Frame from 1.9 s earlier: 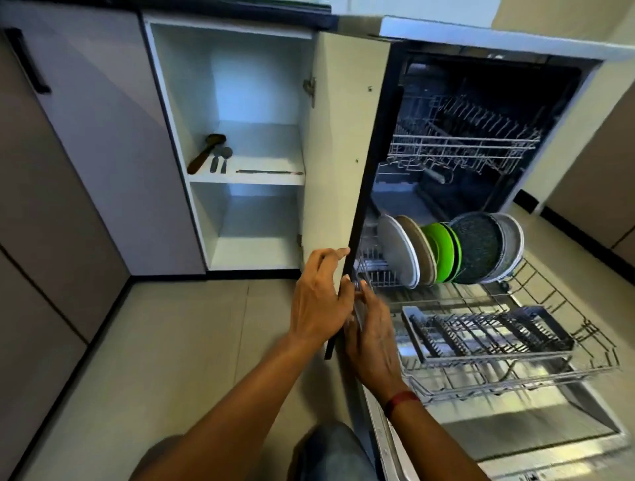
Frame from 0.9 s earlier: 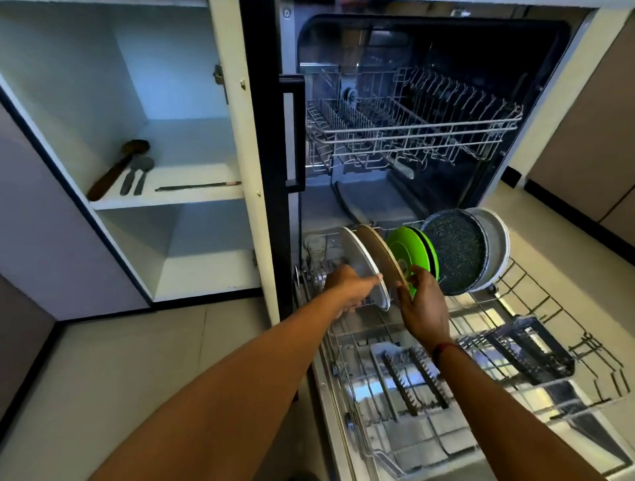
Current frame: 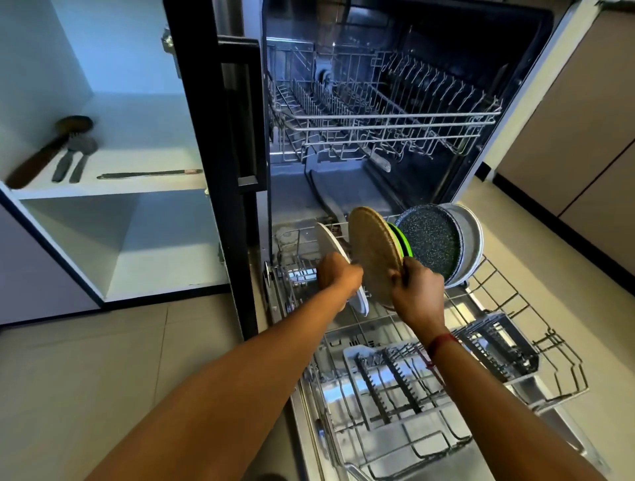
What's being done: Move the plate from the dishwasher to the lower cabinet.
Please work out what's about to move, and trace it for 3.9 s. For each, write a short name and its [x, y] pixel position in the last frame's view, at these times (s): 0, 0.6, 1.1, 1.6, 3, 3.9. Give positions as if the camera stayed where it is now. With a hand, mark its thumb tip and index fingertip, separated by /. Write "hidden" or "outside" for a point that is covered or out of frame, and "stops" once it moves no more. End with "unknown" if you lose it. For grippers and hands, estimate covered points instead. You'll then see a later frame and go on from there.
white plate: [335, 254] [327, 292] [282, 367] outside hidden hidden
tan speckled plate: [375, 254] [363, 277] [362, 394] outside [68, 319] [103, 159]
left hand: [359, 265]/[350, 274] [318, 294]/[309, 273] [283, 388]/[327, 388] [234, 465]/[285, 457] outside [24, 150]/[39, 144]
right hand: [395, 271]/[397, 275] [383, 335]/[382, 318] [314, 461]/[316, 428] outside/[444, 454] [125, 326]/[146, 294] [152, 155]/[149, 147]

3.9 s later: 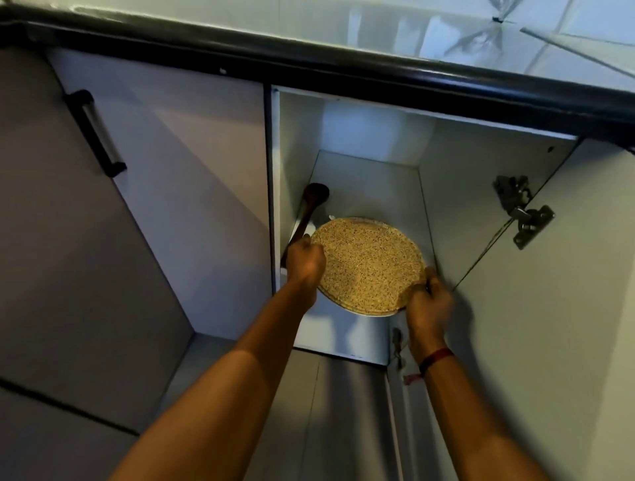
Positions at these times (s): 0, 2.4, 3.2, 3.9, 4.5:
tan speckled plate: [367, 266] [388, 220] [390, 227] stops
left hand: [315, 250]/[322, 241] [365, 218]/[363, 217] [357, 347]/[344, 317] outside outside
right hand: [420, 281]/[414, 268] [416, 247]/[417, 246] [363, 361]/[386, 322] outside outside

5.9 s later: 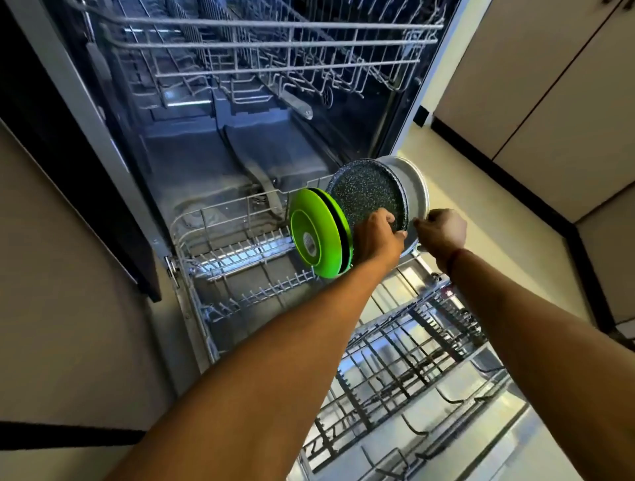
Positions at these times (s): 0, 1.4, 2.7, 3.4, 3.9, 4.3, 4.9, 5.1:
dark speckled plate: [366, 201] [467, 244] outside outside outside outside outside outside
white rimmed plate: [412, 194] [500, 394] outside hidden hidden hidden hidden hidden
left hand: [403, 231]/[393, 220] [436, 321]/[435, 334] outside outside outside outside outside outside
right hand: [418, 219]/[421, 230] [555, 404]/[542, 432] outside outside outside outside outside outside

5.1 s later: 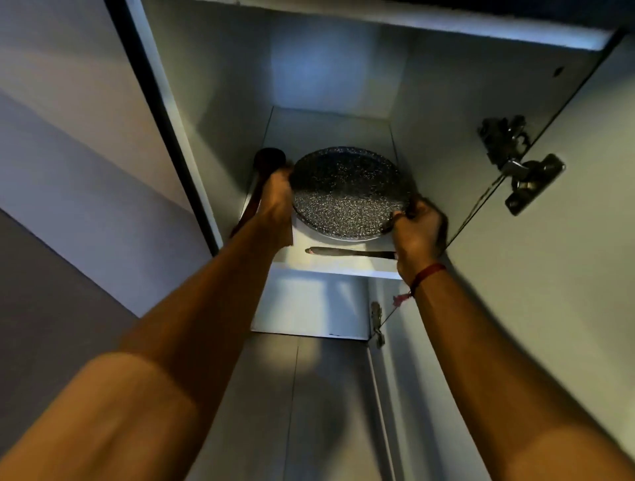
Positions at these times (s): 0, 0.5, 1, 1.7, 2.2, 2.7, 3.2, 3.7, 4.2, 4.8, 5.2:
dark speckled plate: [349, 192] [352, 182] [356, 183] [362, 205] stops
green leaf-pattern plate: [624, 424] [624, 424] [624, 424] [624, 424] [624, 424] [624, 424] [624, 424] [624, 424] [624, 424] [628, 416] [614, 404]
left hand: [290, 166]/[311, 170] [299, 149]/[301, 155] [315, 158]/[322, 163] [327, 283]/[318, 248] outside outside outside outside outside outside outside/[629, 419]
right hand: [395, 216]/[394, 198] [399, 201]/[401, 198] [404, 209]/[399, 204] [325, 294]/[341, 251] outside outside outside outside outside outside outside

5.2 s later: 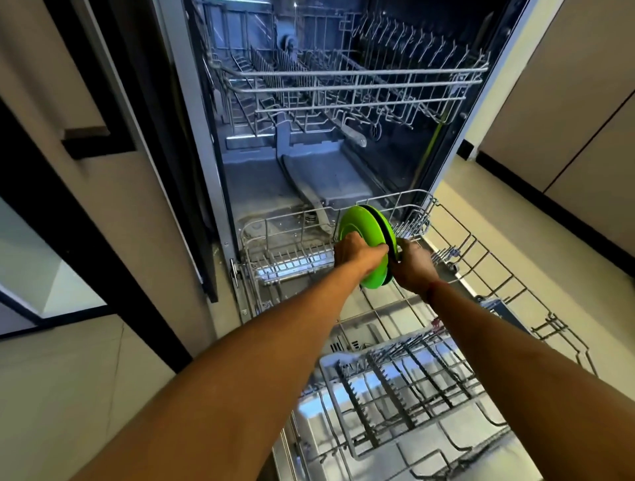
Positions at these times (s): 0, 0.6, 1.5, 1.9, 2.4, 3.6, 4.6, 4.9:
green leaf-pattern plate: [361, 241] [360, 243] [369, 236] [346, 275] [309, 348] outside hidden hidden
green leaf-pattern plate: [390, 241] [406, 254] [475, 298] [465, 326] [418, 409] outside outside outside
left hand: [388, 247]/[357, 240] [394, 241]/[361, 245] [364, 224]/[359, 222] [307, 265]/[312, 260] [261, 333]/[281, 338] outside outside outside
right hand: [387, 258]/[391, 249] [424, 259]/[430, 251] [527, 331]/[511, 330] [508, 370]/[526, 352] [486, 467]/[507, 434] outside [3, 415]/[41, 347] outside/[22, 242]

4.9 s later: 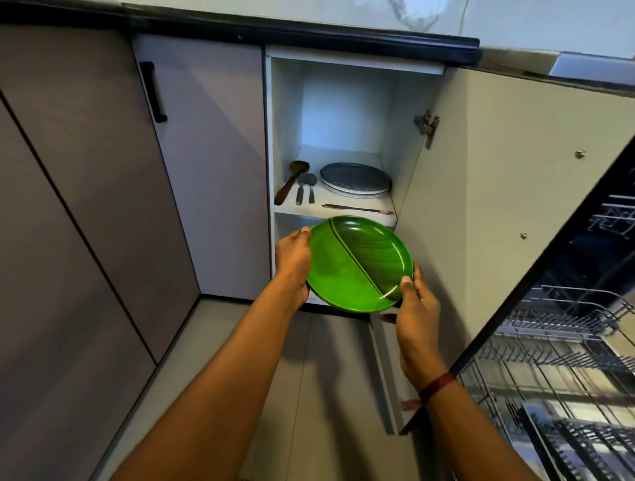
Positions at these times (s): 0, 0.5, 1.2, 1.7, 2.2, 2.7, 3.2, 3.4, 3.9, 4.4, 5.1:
green leaf-pattern plate: [358, 264] [343, 221] [352, 187] [354, 174] stops
left hand: [308, 232]/[321, 235] [304, 212]/[306, 209] [318, 174]/[319, 176] unknown
right hand: [402, 276]/[410, 257] [379, 225]/[386, 209] [383, 188]/[377, 193] [381, 171]/[378, 182] [379, 173]/[378, 182] [377, 173]/[373, 183] [362, 181]/[373, 169] [358, 192]/[369, 179] [363, 248]/[376, 228] [388, 284]/[403, 254] [476, 292]/[484, 255]

